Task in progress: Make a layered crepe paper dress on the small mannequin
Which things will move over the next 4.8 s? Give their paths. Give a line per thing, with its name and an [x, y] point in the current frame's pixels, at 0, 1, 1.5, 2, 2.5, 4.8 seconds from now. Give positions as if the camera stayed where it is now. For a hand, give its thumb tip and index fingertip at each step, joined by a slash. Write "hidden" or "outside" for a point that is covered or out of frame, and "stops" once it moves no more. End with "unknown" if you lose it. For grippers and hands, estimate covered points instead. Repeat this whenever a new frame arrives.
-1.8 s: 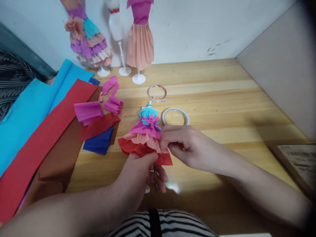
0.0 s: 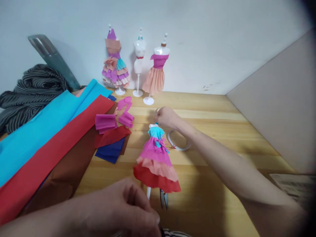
small mannequin in turquoise, magenta, peach and red dress: [156, 153] [169, 146] [172, 156] [167, 157] [169, 159] [171, 128]
right hand: [156, 118]/[157, 121] [177, 74]/[200, 97] [207, 104]/[223, 129] [197, 124]/[203, 127] [203, 126]/[204, 136] unknown

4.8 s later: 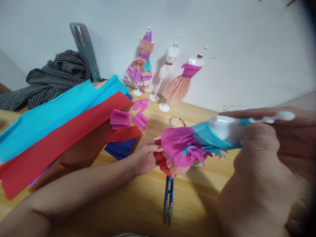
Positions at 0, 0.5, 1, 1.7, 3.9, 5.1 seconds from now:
small mannequin in turquoise, magenta, peach and red dress: [195, 140] [196, 139] [197, 139] [190, 133] hidden [187, 132]
left hand: [166, 149]/[162, 149] [159, 158]/[166, 154] [167, 146]/[166, 148] [170, 144]/[167, 142] unknown

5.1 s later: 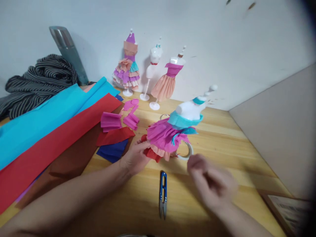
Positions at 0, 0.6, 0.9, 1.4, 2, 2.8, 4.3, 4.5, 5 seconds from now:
small mannequin in turquoise, magenta, peach and red dress: [173, 129] [170, 128] [169, 126] [174, 121] [170, 122] [168, 121] [168, 124] [167, 123] [163, 125]
left hand: [157, 141]/[155, 145] [157, 136]/[156, 138] [157, 131]/[160, 128] unknown
right hand: [190, 165]/[192, 178] [182, 141]/[167, 109] [176, 132]/[167, 117] [173, 113]/[175, 112] [171, 114]/[172, 113] [170, 116]/[169, 115] [172, 148]/[159, 130] [172, 142]/[161, 128] [175, 150]/[177, 127]

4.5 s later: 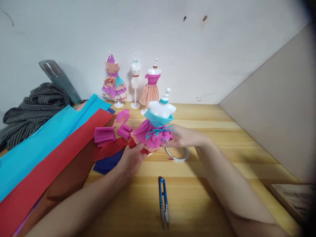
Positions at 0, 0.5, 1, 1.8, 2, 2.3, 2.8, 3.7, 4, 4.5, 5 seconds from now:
small mannequin in turquoise, magenta, peach and red dress: [155, 129] [152, 131] [156, 131] [156, 132] [156, 132] [154, 130] [188, 83] [174, 89] stops
left hand: [146, 142]/[143, 134] [149, 148]/[147, 137] [156, 150]/[153, 139] [153, 153]/[150, 142] [155, 156]/[152, 146] [155, 159]/[155, 157] [158, 158]/[160, 155] [157, 156]/[159, 156] [151, 149]/[151, 160] [155, 154]/[152, 160] [151, 153]/[146, 172]
right hand: [161, 147]/[150, 135] [164, 155]/[166, 131] [161, 154]/[164, 138] [177, 149]/[172, 135] [178, 141]/[168, 118] [154, 110]/[157, 109] [191, 62]/[195, 58] [184, 67]/[182, 68] [202, 76]/[202, 80] [164, 168]/[166, 180] [163, 191]/[166, 195]

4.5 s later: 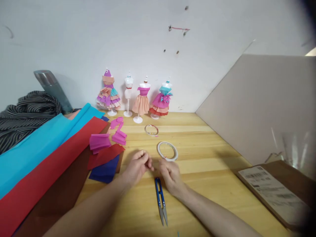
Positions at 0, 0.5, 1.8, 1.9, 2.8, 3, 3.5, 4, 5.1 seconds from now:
left hand: [152, 153]/[149, 160] [148, 152]/[144, 172] [159, 169]/[150, 181] [161, 170]/[151, 182] [164, 173]/[153, 185] [163, 172]/[151, 183] [159, 166]/[149, 180] [165, 179]/[158, 192] [118, 154]/[117, 157]
right hand: [161, 164]/[162, 177] [161, 186]/[164, 191] [154, 195]/[160, 197] [154, 195]/[158, 198] [155, 198]/[154, 196] [154, 196]/[154, 195] [152, 193]/[153, 194] [154, 194]/[159, 201] [140, 187]/[147, 182]

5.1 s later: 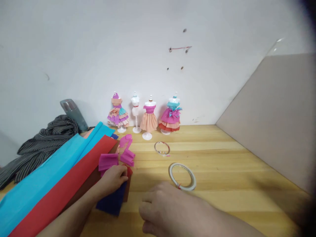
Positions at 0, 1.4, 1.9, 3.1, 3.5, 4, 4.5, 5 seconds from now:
small red crepe paper piece: [127, 172] [127, 172] [127, 172] [131, 176] [152, 156] [171, 143] [165, 140] [162, 134]
wide folded magenta crepe paper piece: [108, 162] [108, 162] [110, 163] [106, 158] [109, 158] [113, 157] stops
left hand: [125, 177]/[124, 181] [113, 179]/[111, 183] [112, 177]/[109, 178] [133, 165]/[135, 167] [133, 151]/[130, 162] [172, 143]/[171, 142] [160, 141]/[157, 140] [152, 133]/[148, 132]
right hand: [144, 229]/[153, 224] [150, 187]/[153, 191] [149, 180]/[153, 186] [140, 176]/[137, 169] [151, 155]/[154, 156] [174, 139]/[175, 143] [174, 134]/[179, 135] [178, 130]/[181, 131]

